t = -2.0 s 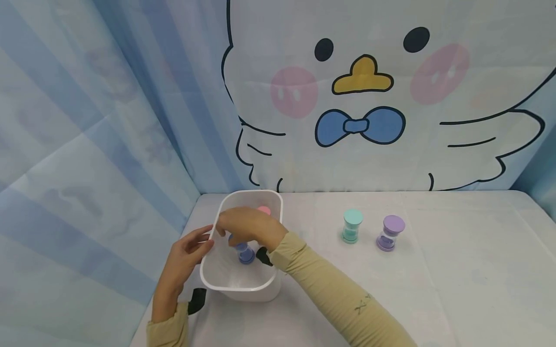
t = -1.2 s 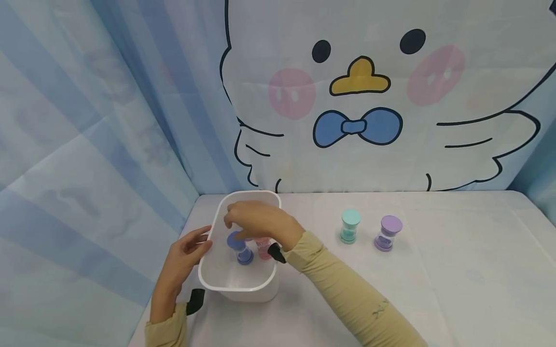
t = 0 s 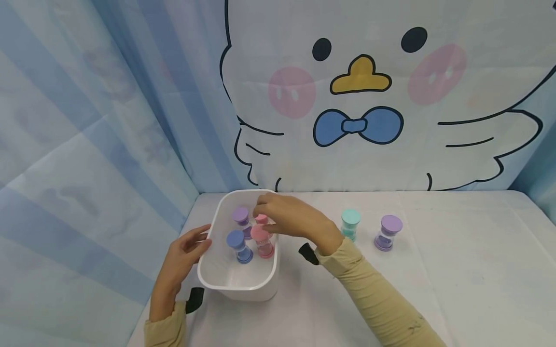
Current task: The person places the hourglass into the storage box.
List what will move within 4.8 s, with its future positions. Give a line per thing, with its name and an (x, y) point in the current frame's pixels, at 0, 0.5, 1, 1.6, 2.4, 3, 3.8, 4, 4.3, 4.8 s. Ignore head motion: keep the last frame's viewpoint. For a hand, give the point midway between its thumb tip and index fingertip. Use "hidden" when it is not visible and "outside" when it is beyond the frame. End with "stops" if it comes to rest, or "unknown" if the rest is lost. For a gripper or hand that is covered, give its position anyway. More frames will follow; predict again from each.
right hand: (262, 226) (277, 222) (296, 220) (317, 217) (342, 218) (346, 221) (345, 220) (344, 219) (342, 217) (338, 215)

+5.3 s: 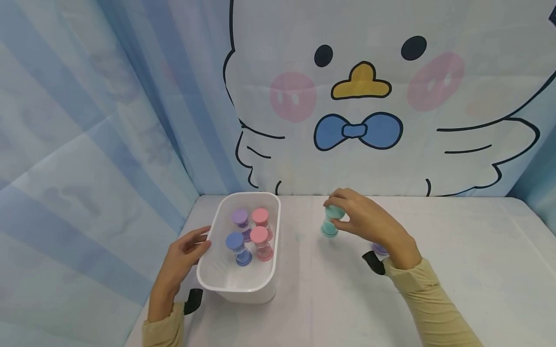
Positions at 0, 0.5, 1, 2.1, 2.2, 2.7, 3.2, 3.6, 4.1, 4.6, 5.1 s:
mint green hourglass: (332, 221) (321, 219) (308, 216) (288, 215) (286, 214) (271, 218) (258, 225) (249, 232) (240, 242) (233, 249) (230, 256)
right hand: (330, 216) (318, 214) (305, 210) (282, 211) (281, 210) (266, 212) (251, 219) (241, 226) (232, 236) (223, 243) (219, 251)

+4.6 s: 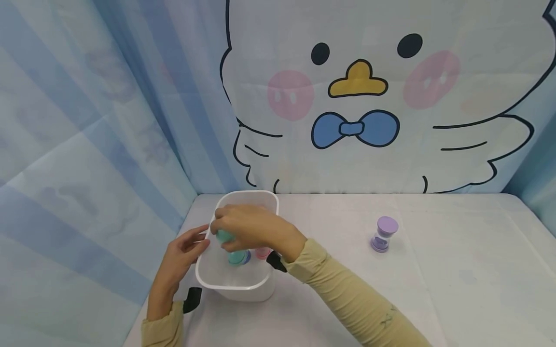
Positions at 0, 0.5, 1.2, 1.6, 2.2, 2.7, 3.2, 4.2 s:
mint green hourglass: (231, 248) (229, 254) (231, 261) (230, 264) (232, 268) stops
right hand: (221, 241) (218, 249) (221, 257) (220, 261) (224, 266) (226, 267) (224, 264) (240, 250)

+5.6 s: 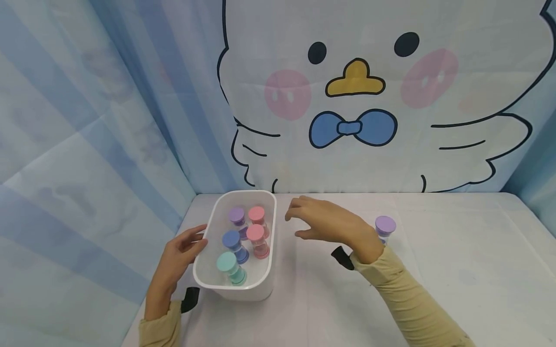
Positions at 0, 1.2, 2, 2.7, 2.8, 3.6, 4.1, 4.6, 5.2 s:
purple hourglass: (382, 231) (382, 231) (382, 231) (382, 233) (381, 233) (375, 232) (361, 228) (349, 225) (332, 223)
right hand: (294, 230) (337, 225) (361, 226) (375, 228) (376, 228) (371, 227) (359, 222) (347, 221) (332, 220)

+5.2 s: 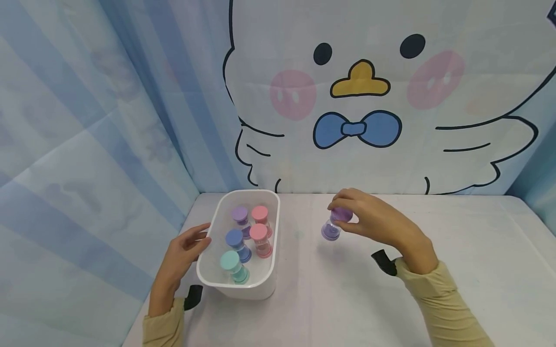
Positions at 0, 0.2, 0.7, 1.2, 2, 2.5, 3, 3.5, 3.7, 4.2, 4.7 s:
purple hourglass: (336, 224) (331, 223) (318, 221) (303, 223) (288, 226) (279, 229) (269, 231) (260, 238) (258, 241) (255, 251) (256, 258)
right hand: (335, 220) (331, 219) (317, 218) (301, 218) (286, 223) (276, 226) (265, 228) (257, 236) (255, 239) (251, 245) (250, 254)

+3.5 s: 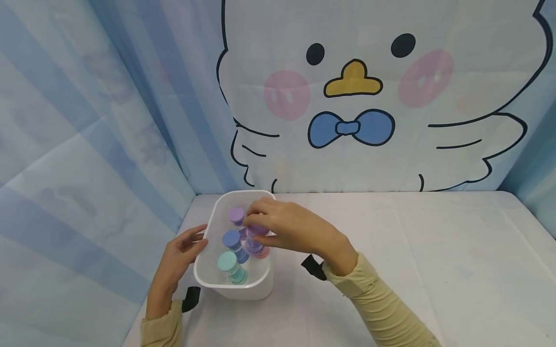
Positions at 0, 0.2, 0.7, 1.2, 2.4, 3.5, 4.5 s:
purple hourglass: (255, 238) (254, 241) (252, 251) (252, 258) (251, 265) stops
left hand: (211, 232) (211, 232) (211, 232) (211, 232) (210, 232) (210, 232) (202, 223)
right hand: (253, 235) (251, 238) (247, 245) (246, 255) (244, 264) (244, 260) (271, 236)

